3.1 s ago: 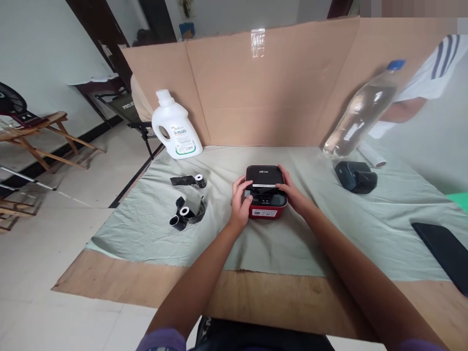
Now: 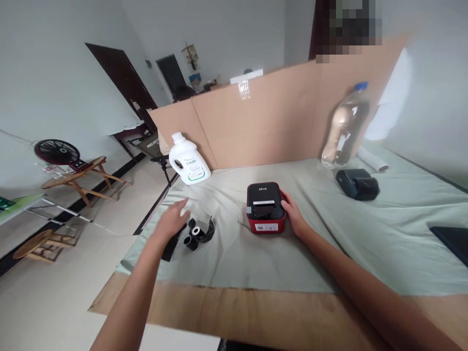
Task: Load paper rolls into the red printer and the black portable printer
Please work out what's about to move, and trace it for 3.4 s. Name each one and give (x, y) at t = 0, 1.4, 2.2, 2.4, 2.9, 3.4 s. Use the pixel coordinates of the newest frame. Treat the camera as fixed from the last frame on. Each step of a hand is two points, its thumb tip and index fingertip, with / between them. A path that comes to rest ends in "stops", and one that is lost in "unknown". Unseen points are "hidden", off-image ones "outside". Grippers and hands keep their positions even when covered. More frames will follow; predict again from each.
red printer with black lid: (265, 208) (193, 190) stops
black portable printer: (357, 184) (357, 184) (355, 187) (311, 194) (268, 212) (271, 213)
paper roll with long black strip: (173, 239) (178, 224) stops
left hand: (194, 212)/(195, 203) (172, 186)/(176, 182) (293, 276)/(301, 251) (292, 277)/(301, 252) (290, 283)/(300, 259) (290, 285)/(300, 259)
right hand: (283, 201)/(279, 189) (208, 207)/(212, 193) (335, 182)/(353, 166) (302, 189)/(317, 173) (257, 209)/(269, 197) (257, 201)/(270, 182)

